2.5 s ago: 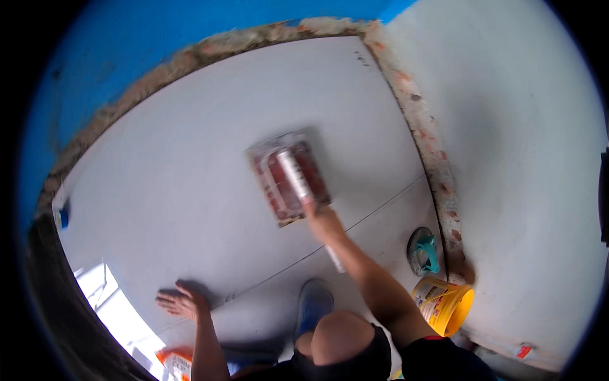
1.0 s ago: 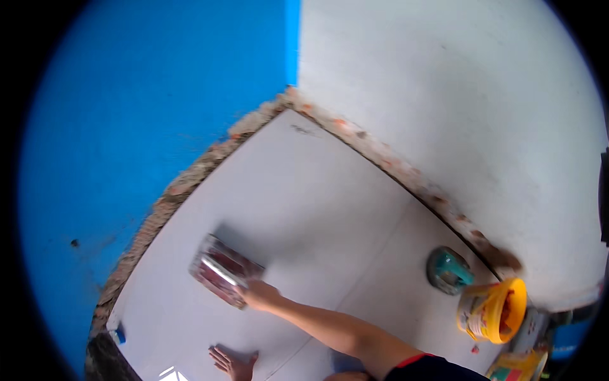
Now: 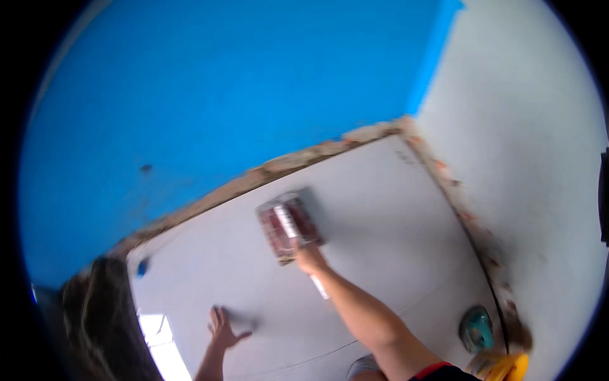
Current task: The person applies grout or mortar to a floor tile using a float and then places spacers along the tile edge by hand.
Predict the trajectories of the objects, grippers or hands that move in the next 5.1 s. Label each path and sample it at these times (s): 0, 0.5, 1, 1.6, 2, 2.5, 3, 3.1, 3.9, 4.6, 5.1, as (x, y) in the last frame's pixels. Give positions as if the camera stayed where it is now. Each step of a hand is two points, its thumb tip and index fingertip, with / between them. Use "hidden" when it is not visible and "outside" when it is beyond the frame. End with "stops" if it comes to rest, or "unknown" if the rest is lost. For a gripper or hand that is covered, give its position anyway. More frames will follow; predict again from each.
tile beating float with white handle: (289, 227) (283, 252) (274, 198) (251, 243) (236, 251) (231, 287) (274, 316) (266, 313) (245, 281) (241, 321) (250, 319)
left hand: (250, 338)/(219, 311) (236, 352)/(211, 339) (229, 331)/(197, 326) (225, 329)/(197, 323) (222, 329)/(196, 322) (205, 331)/(183, 327) (204, 333)/(183, 329) (205, 335)/(185, 332) (269, 365)/(242, 360) stops
right hand: (294, 240)/(306, 247) (299, 253)/(314, 271) (299, 229)/(309, 237) (269, 241)/(288, 249) (250, 252)/(272, 261) (248, 293)/(267, 310) (287, 335)/(305, 337) (282, 333)/(300, 335) (273, 333)/(287, 334) (257, 331)/(276, 336) (272, 337)/(293, 342)

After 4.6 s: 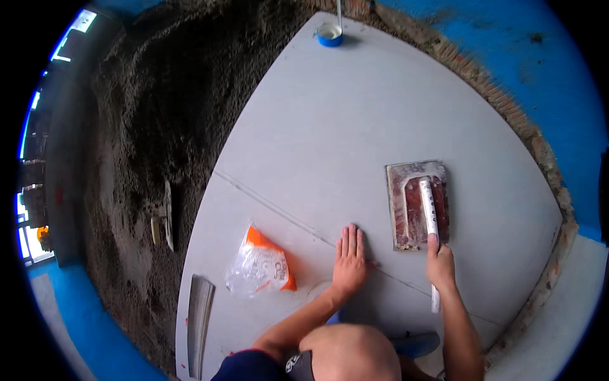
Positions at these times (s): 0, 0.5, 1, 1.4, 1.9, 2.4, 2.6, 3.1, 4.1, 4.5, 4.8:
tile beating float with white handle: (418, 206) (430, 215) (423, 213) (427, 215) (428, 218) (453, 182) (475, 179) (397, 152) (344, 181) (392, 207) (400, 209)
left hand: (375, 260)/(358, 231) (371, 261)/(355, 231) (305, 216)/(280, 195) (282, 212)/(263, 202) (222, 202)/(218, 175) (222, 205)/(222, 176) (222, 207)/(222, 178) (226, 204)/(224, 177) (227, 207)/(223, 180) (226, 206)/(220, 177) (220, 207)/(218, 180)
right hand: (433, 235)/(434, 252) (448, 258)/(441, 271) (436, 242)/(432, 258) (439, 248)/(433, 265) (439, 252)/(434, 270) (484, 244)/(467, 263) (458, 256)/(453, 258) (422, 229)/(418, 245) (372, 206)/(380, 217) (413, 237)/(414, 257) (422, 239)/(419, 262)

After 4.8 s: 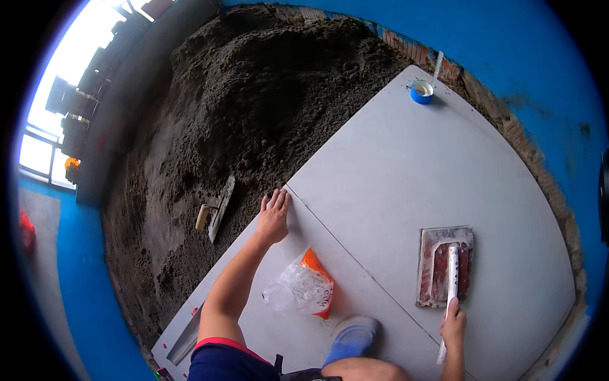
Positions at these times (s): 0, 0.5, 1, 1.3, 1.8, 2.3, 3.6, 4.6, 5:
tile beating float with white handle: (445, 268) (445, 268) (445, 268) (445, 269) (518, 282) (509, 284) stops
left hand: (280, 218)/(286, 192) (280, 187)/(285, 182) (279, 183)/(282, 184) (293, 177)/(296, 173) (398, 311)/(433, 281) (391, 305)/(432, 275) (532, 338)/(546, 322) outside outside
right hand: (457, 298)/(446, 319) (454, 301)/(444, 320) (453, 301)/(444, 320) (453, 301)/(443, 322) (521, 330)/(502, 339) (496, 302)/(472, 314) outside outside outside

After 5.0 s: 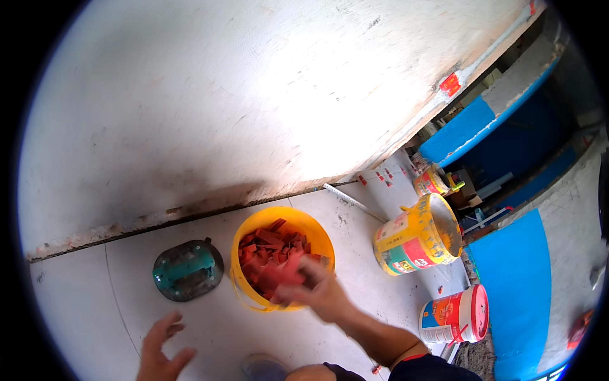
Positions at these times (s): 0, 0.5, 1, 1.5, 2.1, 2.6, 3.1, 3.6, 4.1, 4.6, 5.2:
red tile leveling wedge: hidden hidden hidden (179, 332) (101, 283) (110, 263) stops
red tile leveling wedge: hidden hidden hidden hidden (193, 358) (193, 358) (193, 358) (193, 358) (193, 358) (160, 348) (128, 335)
handful of red tile wedges: (284, 276) (193, 345) (214, 349) (199, 345) hidden hidden hidden hidden hidden hidden hidden
left hand: (192, 349)/(179, 316) (190, 336)/(192, 331) (207, 348)/(203, 346) (181, 331)/(192, 330) (102, 296)/(99, 287) (106, 273)/(110, 261) (110, 257)/(107, 272) (116, 260)/(116, 278) (133, 294)/(127, 290) (165, 354)/(159, 343) (125, 341)/(123, 331)
right hand: (280, 291)/(277, 270) (201, 350)/(199, 338) (215, 316)/(214, 306) (191, 336)/(188, 324) (183, 261)/(185, 257) (186, 266)/(187, 262) (188, 263)/(192, 261) (182, 266)/(190, 267) (184, 259)/(188, 256) (177, 263)/(180, 260) (176, 265)/(178, 262)

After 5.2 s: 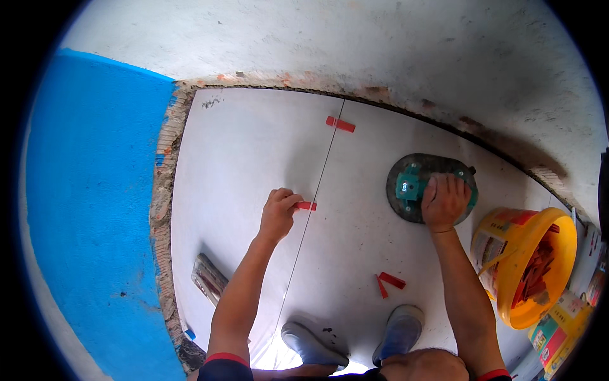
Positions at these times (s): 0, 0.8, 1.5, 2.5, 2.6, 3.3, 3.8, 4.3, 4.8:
red tile leveling wedge: (304, 206) (320, 210) (313, 208) stops
red tile leveling wedge: (392, 280) (392, 280) (392, 280) (272, 333) (275, 322) (279, 293) (287, 289) (289, 298) (285, 295)
red tile leveling wedge: (382, 287) (382, 287) (382, 287) (326, 302) (324, 302) (278, 327) stops
left hand: (293, 207)/(300, 198) (321, 205)/(302, 215) (318, 221)/(304, 210) (297, 332)/(296, 328) (298, 329)/(295, 325) (268, 335)/(265, 337) (270, 334)/(264, 336) (268, 331)/(265, 334) (273, 331)/(268, 330)
right hand: (434, 179)/(436, 175) (439, 179)/(442, 179) (405, 264)/(417, 243) (279, 321)/(288, 320) (278, 307)/(285, 302) (288, 285)/(283, 270) (305, 289)/(295, 267) (298, 292)/(298, 276) (261, 328)/(268, 322)

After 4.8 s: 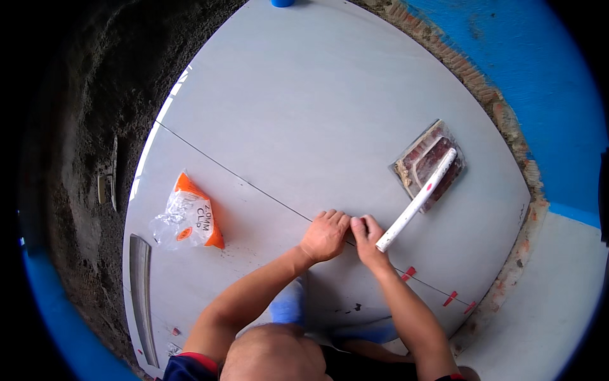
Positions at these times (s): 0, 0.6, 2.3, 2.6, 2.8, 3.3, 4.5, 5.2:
red tile leveling wedge: (341, 221) (343, 235) (342, 243) (342, 243) (342, 243) (342, 243) (342, 243) hidden
left hand: (345, 230)/(345, 222) (329, 211)/(324, 177) (298, 222)/(305, 191) (274, 226)/(275, 194) (289, 219)/(291, 186) (298, 207)/(302, 176) (281, 209)/(289, 184) (387, 266)/(391, 239)
right hand: (356, 218)/(358, 225) (345, 218)/(356, 227) (511, 309)/(506, 314) outside outside outside outside (436, 271)/(423, 253)

